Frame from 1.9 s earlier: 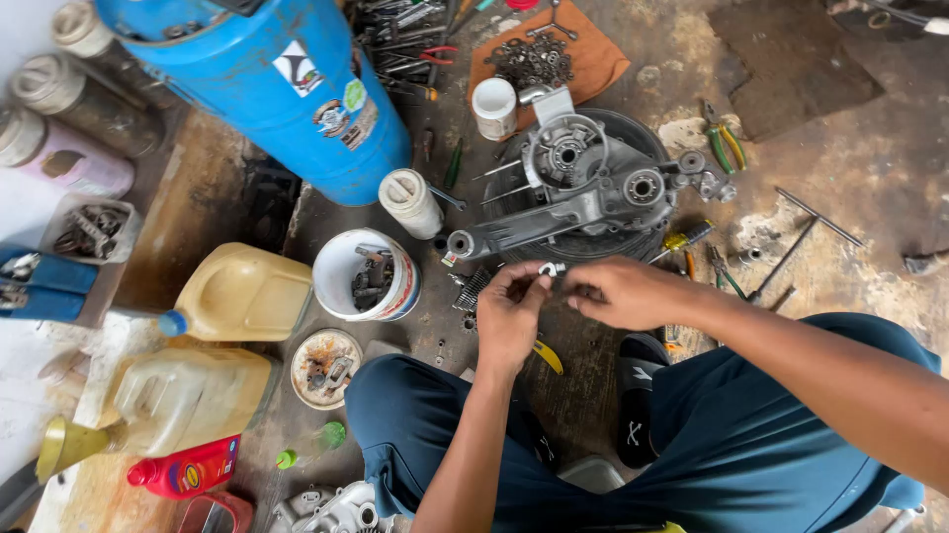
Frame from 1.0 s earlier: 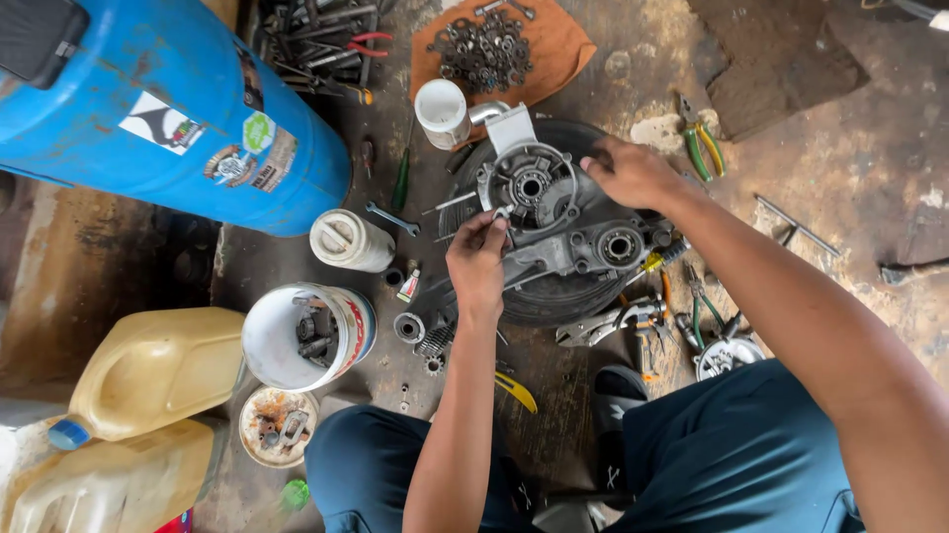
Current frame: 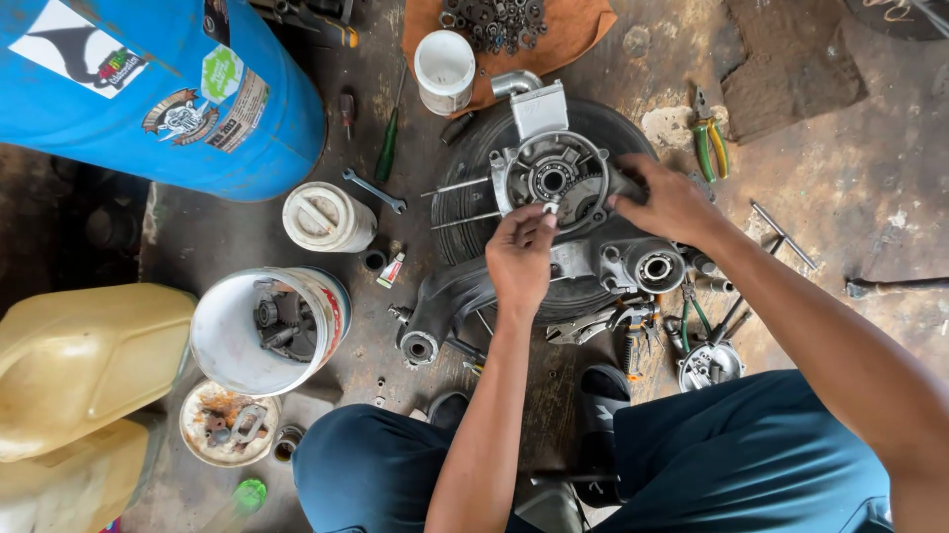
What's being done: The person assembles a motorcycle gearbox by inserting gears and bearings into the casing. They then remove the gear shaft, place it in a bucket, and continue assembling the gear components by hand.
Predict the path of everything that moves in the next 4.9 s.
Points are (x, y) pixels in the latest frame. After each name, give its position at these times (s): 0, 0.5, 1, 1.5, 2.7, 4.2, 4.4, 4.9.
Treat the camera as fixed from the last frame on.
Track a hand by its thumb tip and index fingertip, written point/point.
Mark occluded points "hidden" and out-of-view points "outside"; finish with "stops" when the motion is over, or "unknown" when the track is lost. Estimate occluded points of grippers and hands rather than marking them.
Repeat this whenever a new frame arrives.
left hand: (553, 220)/(547, 212) (580, 209)/(579, 198) (561, 218)/(564, 193) (555, 216)/(562, 196) (557, 218)/(566, 199) (585, 227)/(584, 221) stops
right hand: (616, 203)/(622, 164) (608, 188)/(602, 179) (624, 205)/(621, 201) (613, 214)/(611, 210) (613, 229)/(610, 218) (606, 226)/(609, 217) (606, 225)/(607, 218) (592, 220)/(602, 213)

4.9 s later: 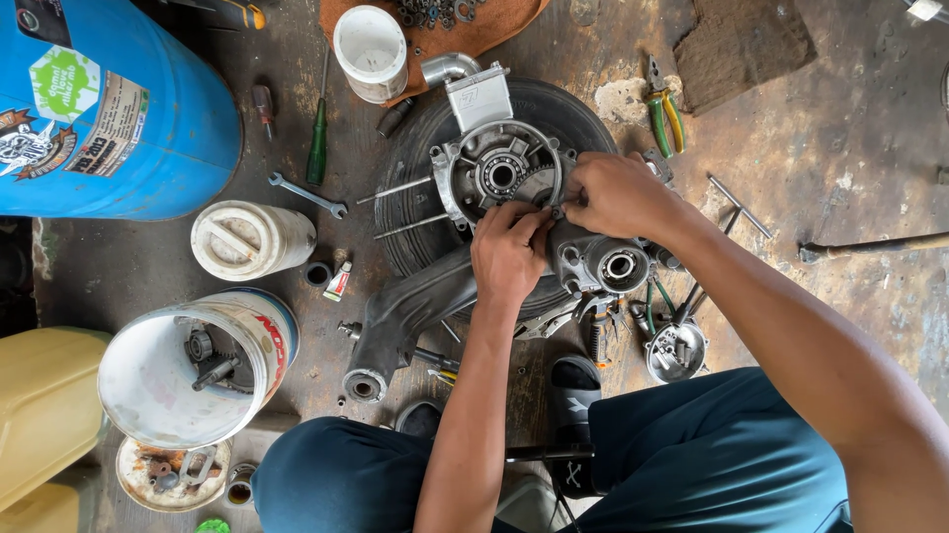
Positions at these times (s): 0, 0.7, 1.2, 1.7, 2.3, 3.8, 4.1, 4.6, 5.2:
silver aluminium gearbox casing: (531, 215) (532, 210) (523, 210) (530, 214) (533, 212) (534, 219) (539, 217) (551, 222) (555, 218)
left hand: (549, 217)/(551, 212) (537, 212)/(542, 199) (451, 162)/(425, 183) (456, 183)/(443, 202) (450, 193)/(442, 205) (455, 192)/(446, 198) (460, 197)/(452, 200) (474, 198)/(482, 164) (476, 203)/(491, 166)
right hand: (561, 205)/(570, 196) (572, 202)/(575, 193) (562, 194)/(562, 192) (592, 157)/(603, 151) (611, 153)/(622, 152) (603, 210)/(597, 210) (642, 166)/(630, 166) (610, 195)/(605, 213) (623, 181)/(629, 206)

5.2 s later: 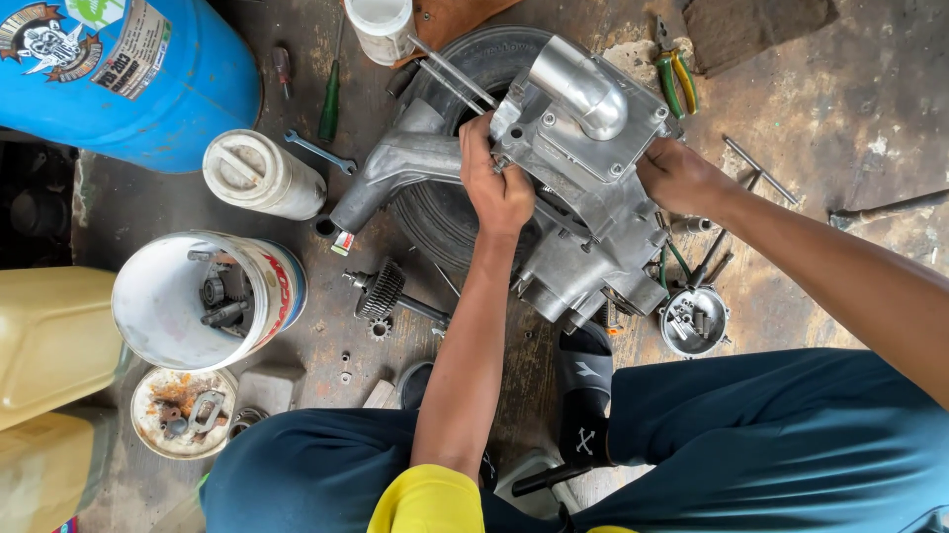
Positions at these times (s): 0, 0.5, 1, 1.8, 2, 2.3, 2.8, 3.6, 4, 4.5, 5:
silver aluminium gearbox casing: (571, 181) (575, 175) (590, 170) (561, 171) (551, 171) (552, 168) (548, 165) stops
left hand: (489, 147)/(505, 112) (492, 147)/(506, 112) (518, 133)/(511, 96) (490, 128)/(461, 128) (480, 127)/(457, 130) (475, 123)/(454, 128) (470, 121)/(450, 129) (473, 122)/(452, 127) (517, 130)/(449, 130) (556, 173)/(450, 114) (556, 178)/(451, 115)
right hand: (643, 152)/(649, 178) (631, 167)/(651, 186) (733, 135)/(739, 115) (614, 167)/(625, 119) (657, 137)/(641, 120) (617, 150)/(608, 142) (585, 168)/(578, 165) (590, 164)/(588, 160) (589, 164)/(592, 158) (589, 159)/(595, 147) (592, 161)/(600, 163)

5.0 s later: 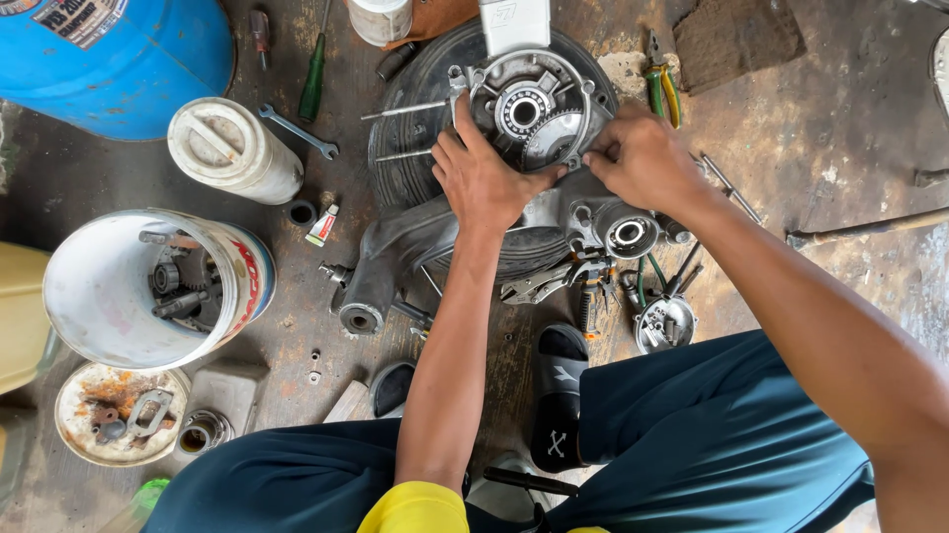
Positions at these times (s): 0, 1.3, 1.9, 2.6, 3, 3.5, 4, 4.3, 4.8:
left hand: (559, 172)/(462, 96) (561, 170)/(462, 96) (556, 170)/(465, 93) (535, 149)/(465, 90) (537, 138)/(471, 95) (519, 126)/(475, 94) (509, 125)/(473, 99) (504, 124)/(470, 98) (484, 118)/(470, 100)
right hand: (597, 158)/(605, 162) (602, 151)/(603, 153) (593, 157)/(599, 155) (593, 152)/(599, 142) (644, 131)/(638, 116) (629, 143)/(624, 123) (623, 152)/(621, 122) stops

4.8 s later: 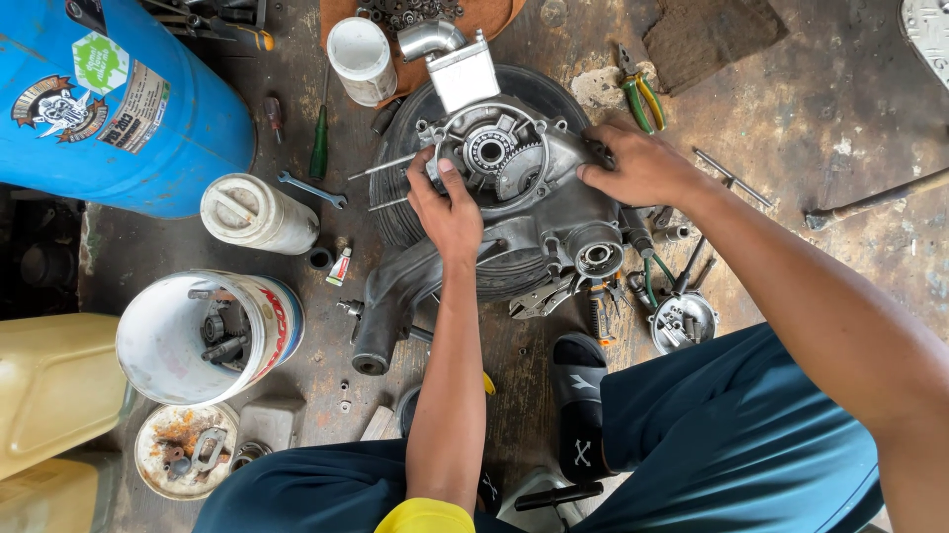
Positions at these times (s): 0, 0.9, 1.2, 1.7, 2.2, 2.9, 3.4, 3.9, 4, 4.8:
silver aluminium gearbox casing: (519, 187) (521, 207) (523, 207) (524, 207) (522, 209) stops
left hand: (444, 162)/(432, 149) (457, 179)/(435, 171) (527, 222)/(442, 172) (535, 228)/(443, 178) (541, 243)/(451, 205) (540, 254)/(445, 220) stops
right hand: (584, 172)/(584, 135) (572, 224)/(587, 160) (565, 217)/(589, 162) (559, 222)/(592, 160) (567, 245)/(606, 177) (571, 257)/(608, 185) stops

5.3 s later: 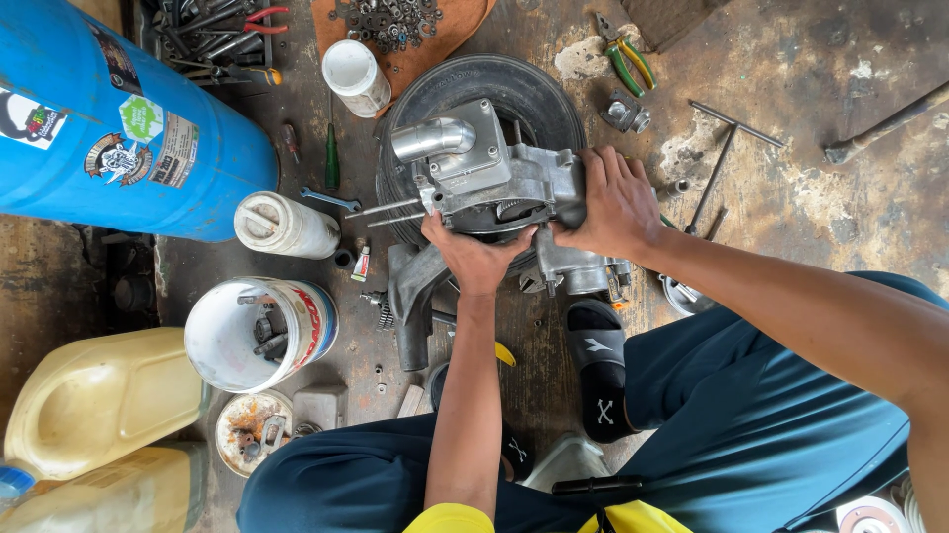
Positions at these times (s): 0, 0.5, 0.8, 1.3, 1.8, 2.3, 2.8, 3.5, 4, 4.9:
silver aluminium gearbox casing: (507, 192) (507, 192) (508, 194) (508, 196) (506, 191) (503, 188) (504, 185) (499, 201) (509, 190) (494, 167)
left hand: (534, 228)/(438, 207) (533, 228)/(437, 206) (531, 227)/(436, 203) (526, 227)/(425, 196) (521, 221)/(422, 191) (522, 217)/(422, 189) (522, 216)/(421, 188) (424, 201)/(382, 200) (427, 182)/(426, 147) (412, 64)/(452, 64)
right hand: (556, 227)/(581, 153) (557, 228)/(580, 152) (567, 230)/(579, 152) (567, 220)/(573, 154) (565, 214)/(565, 148) (552, 216)/(567, 141) (550, 212)/(571, 136) (558, 190)/(562, 148) (574, 204)/(587, 154) (498, 233)/(542, 219)

